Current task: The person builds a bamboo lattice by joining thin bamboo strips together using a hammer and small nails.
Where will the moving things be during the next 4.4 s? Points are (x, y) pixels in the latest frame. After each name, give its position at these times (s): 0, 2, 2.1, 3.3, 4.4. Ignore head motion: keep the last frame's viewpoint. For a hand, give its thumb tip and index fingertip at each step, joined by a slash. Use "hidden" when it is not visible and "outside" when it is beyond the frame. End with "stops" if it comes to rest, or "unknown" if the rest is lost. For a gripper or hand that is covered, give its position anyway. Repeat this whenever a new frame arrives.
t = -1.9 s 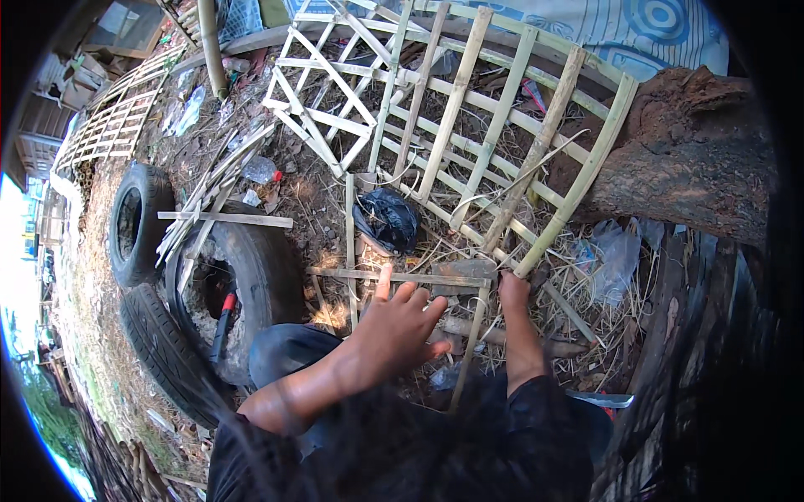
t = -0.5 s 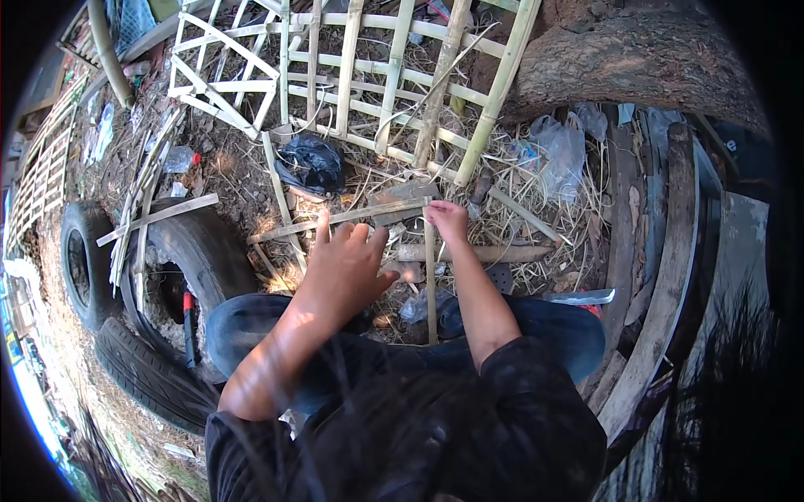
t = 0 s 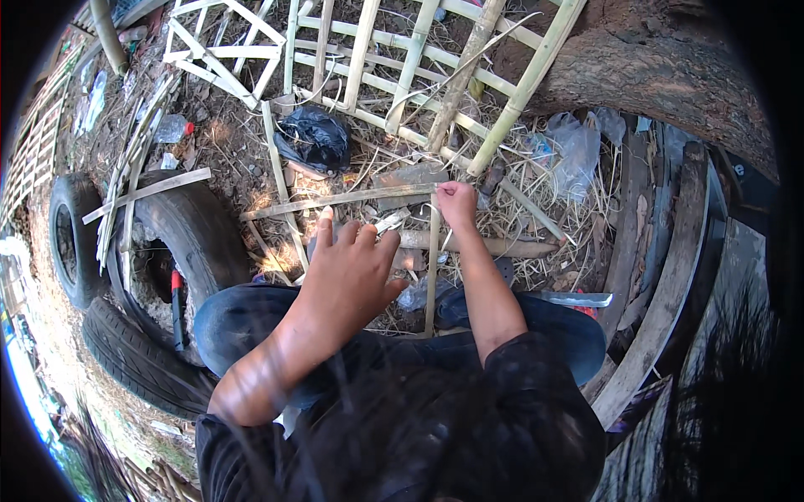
left hand: (397, 282)/(387, 239) (384, 263)/(370, 227) (384, 263)/(368, 227) (437, 200)/(437, 190) (441, 199)/(438, 189)

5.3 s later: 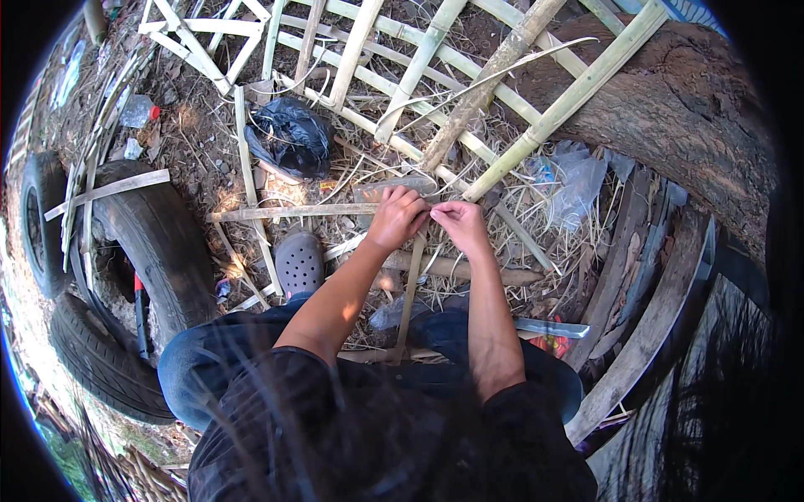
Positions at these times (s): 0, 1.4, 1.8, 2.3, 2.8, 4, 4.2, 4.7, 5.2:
hammer with bamboo handle: (519, 228) (519, 223) (519, 258) (493, 242) (486, 236) (482, 238) (484, 238) (498, 236) (562, 271)
left hand: (426, 216)/(426, 208) (423, 216)/(421, 214) (423, 217)/(421, 215) (422, 218)/(423, 214) (417, 219)/(424, 212) (423, 217)/(421, 214) (423, 217)/(420, 214) (426, 216)/(426, 205) (340, 194)/(339, 169)
right hand: (432, 213)/(433, 211) (535, 245)/(536, 231) (532, 271)/(537, 258) (508, 253)/(511, 238) (503, 248)/(505, 234) (504, 254)/(504, 238) (505, 254)/(504, 238) (523, 247)/(521, 232) (579, 284)/(579, 269)

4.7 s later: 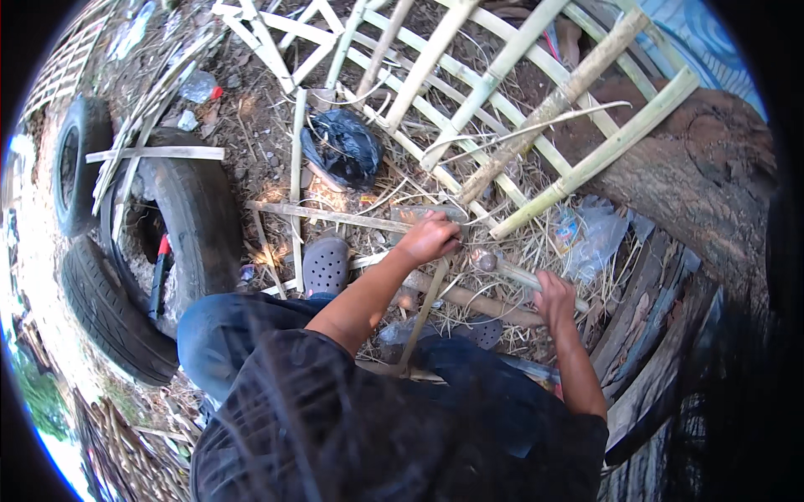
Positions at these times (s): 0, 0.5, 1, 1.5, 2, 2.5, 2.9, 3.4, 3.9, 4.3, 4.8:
hammer with bamboo handle: (519, 275) (573, 313) (584, 323) (604, 323) (591, 313) (594, 319) (591, 318) (593, 331) (562, 326) stops
left hand: (456, 245)/(458, 234) (385, 207)/(388, 185) (212, 363)/(209, 364) (240, 350)/(227, 339) (241, 347)/(216, 335) (245, 346)/(220, 333) (244, 344)/(221, 332) (236, 343)/(226, 335) (202, 285)/(201, 259) (442, 251)/(448, 230) (452, 248)/(458, 233)
right hand: (540, 289)/(540, 274) (585, 331)/(587, 316) (595, 342)/(602, 329) (616, 355)/(622, 333) (609, 344)/(614, 323) (609, 345)/(614, 325) (608, 344)/(613, 325) (604, 354)/(611, 338) (578, 348)/(587, 340) (565, 339)/(574, 338) (565, 341)/(573, 343)

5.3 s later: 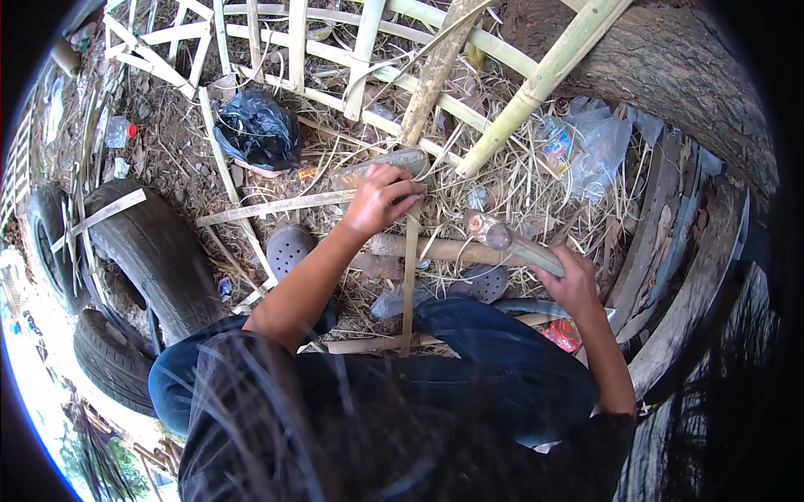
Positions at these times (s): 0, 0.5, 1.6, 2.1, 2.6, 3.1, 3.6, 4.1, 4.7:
hammer with bamboo handle: (528, 250) (479, 233) (486, 223) (481, 230) (480, 227) (477, 231) (485, 226) (474, 225) (483, 227)
right hand: (537, 269)/(550, 256) (497, 249)/(506, 227) (500, 237)/(516, 223) (496, 242)/(512, 226) (495, 242)/(511, 222) (495, 245)/(512, 229) (500, 245)/(518, 228) (493, 248)/(508, 229) (500, 244)/(514, 228)

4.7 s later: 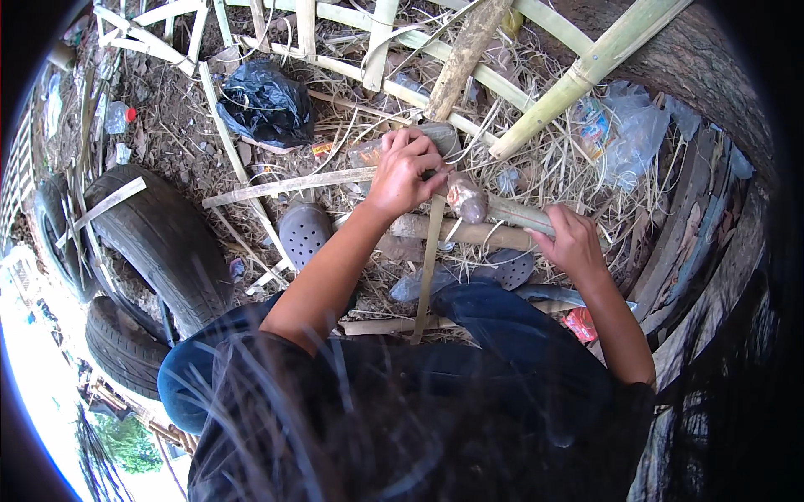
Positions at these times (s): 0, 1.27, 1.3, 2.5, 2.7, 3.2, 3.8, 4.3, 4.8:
hammer with bamboo handle: (515, 213) (512, 218) (508, 214) (511, 207) (509, 213) (509, 208) (533, 211) (541, 204) (514, 209)
left hand: (446, 175)/(436, 169) (449, 174)/(436, 167) (449, 175)/(436, 168) (444, 175)/(436, 168) (444, 173)/(436, 166) (447, 175)/(437, 168) (439, 180)/(429, 151) (373, 177)/(322, 173) (378, 176)/(326, 189)
right hand: (531, 233)/(547, 218) (530, 235)/(544, 214) (531, 233)/(544, 213) (537, 234)/(546, 209) (536, 234)/(544, 208) (533, 229)/(545, 211) (547, 228)/(560, 212) (550, 220)/(565, 208) (529, 226)/(544, 211)

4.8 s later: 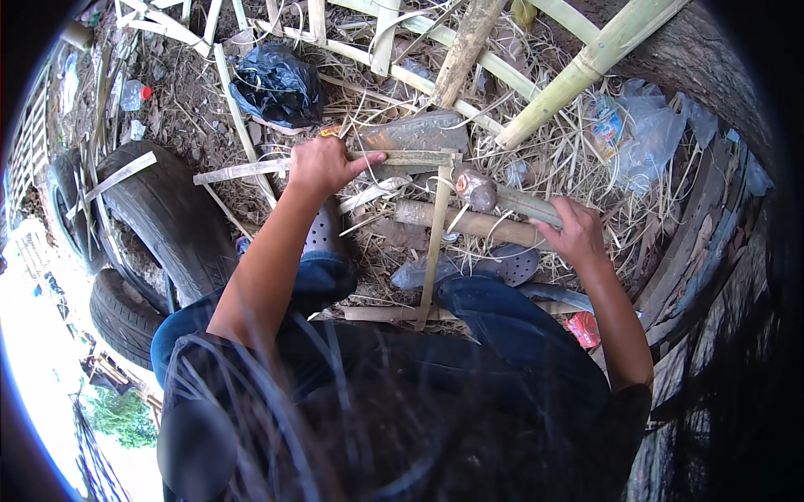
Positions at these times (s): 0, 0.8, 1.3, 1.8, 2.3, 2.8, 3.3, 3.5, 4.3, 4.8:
hammer with bamboo handle: (520, 202) (517, 208) (512, 203) (512, 215) (512, 224) (514, 228) (525, 228) (510, 223) (505, 220) (512, 205)

